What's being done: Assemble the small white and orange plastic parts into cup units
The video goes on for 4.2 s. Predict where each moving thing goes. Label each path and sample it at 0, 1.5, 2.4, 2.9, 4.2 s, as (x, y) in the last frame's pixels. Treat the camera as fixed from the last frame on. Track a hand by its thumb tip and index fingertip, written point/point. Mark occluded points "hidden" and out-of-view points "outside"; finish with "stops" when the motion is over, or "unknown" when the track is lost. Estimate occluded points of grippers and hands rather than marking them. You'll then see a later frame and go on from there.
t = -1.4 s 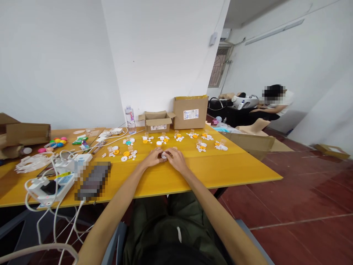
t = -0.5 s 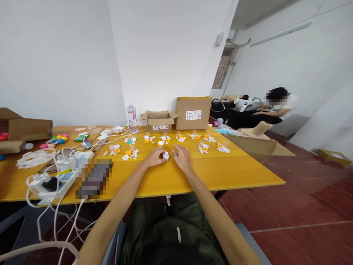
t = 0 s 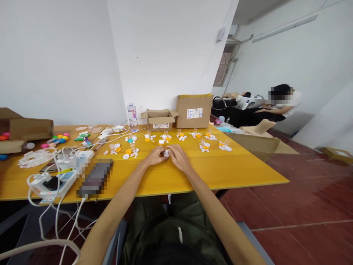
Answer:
right hand: (168, 150)/(163, 149) (166, 155)/(164, 151) (168, 152)/(162, 150) (167, 151)/(166, 154) (174, 147)/(171, 143)

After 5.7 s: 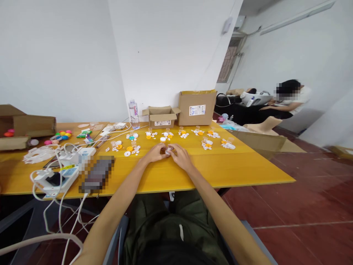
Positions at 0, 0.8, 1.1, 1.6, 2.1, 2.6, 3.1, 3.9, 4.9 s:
left hand: (170, 155)/(166, 153) (169, 151)/(166, 149) (169, 149)/(167, 147) (169, 147)/(167, 148) (169, 150)/(168, 146) stops

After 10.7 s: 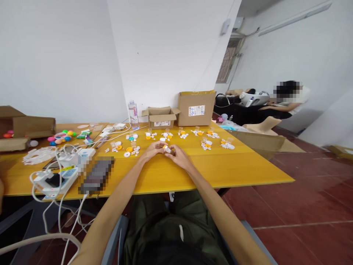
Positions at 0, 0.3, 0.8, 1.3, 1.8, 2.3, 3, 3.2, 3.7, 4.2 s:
white and orange cup unit: (167, 149) (167, 149) (167, 149) (167, 149) (167, 149) (167, 150) (166, 149) (167, 150) (172, 146) (172, 143)
left hand: (167, 151)/(168, 146) (167, 151)/(168, 146) (168, 151)/(168, 147) (168, 151)/(168, 146) (168, 150)/(168, 146) (168, 151)/(168, 147) (168, 152)/(166, 146) (169, 155)/(167, 145) (160, 141)/(158, 139) (151, 140)/(151, 137)
right hand: (165, 154)/(166, 152) (164, 152)/(166, 153) (164, 153)/(166, 152) (164, 153)/(166, 152) (164, 152)/(166, 153) (165, 152)/(167, 153) (165, 154)/(165, 152) (166, 154)/(165, 149) (172, 150)/(170, 141) (172, 148)/(168, 141)

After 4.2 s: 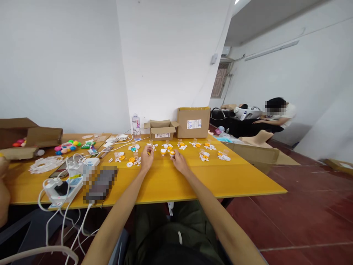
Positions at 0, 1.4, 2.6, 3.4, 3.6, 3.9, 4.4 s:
white and orange cup unit: (172, 154) hidden hidden (180, 153) stops
round orange plastic part: (132, 160) (132, 160) hidden hidden hidden hidden (154, 163)
clear plastic cup: (136, 155) (136, 155) hidden hidden hidden hidden (159, 160)
bunch of small white plastic parts: (137, 161) (137, 161) (129, 164) (147, 164) (152, 164) (159, 164) (154, 165)
left hand: (152, 150)/(153, 148) (151, 152)/(151, 145) (146, 156)/(140, 153) (158, 161)/(160, 159) (160, 162)/(164, 156) (161, 164)/(162, 153) (152, 163)/(154, 158)
right hand: (172, 159)/(169, 152) (174, 156)/(175, 153) (172, 163)/(171, 153) (174, 161)/(174, 152) (170, 162)/(164, 155) (164, 160)/(158, 152) (163, 161)/(155, 156)

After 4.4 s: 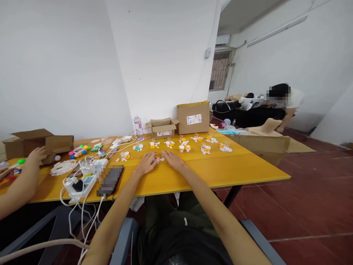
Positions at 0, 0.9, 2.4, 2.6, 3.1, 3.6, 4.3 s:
right hand: (167, 158)/(159, 154) (165, 161)/(159, 159) (170, 159)/(169, 160) (171, 158)/(169, 159) (169, 158)/(168, 159) (170, 159)/(163, 154) (168, 160)/(163, 159)

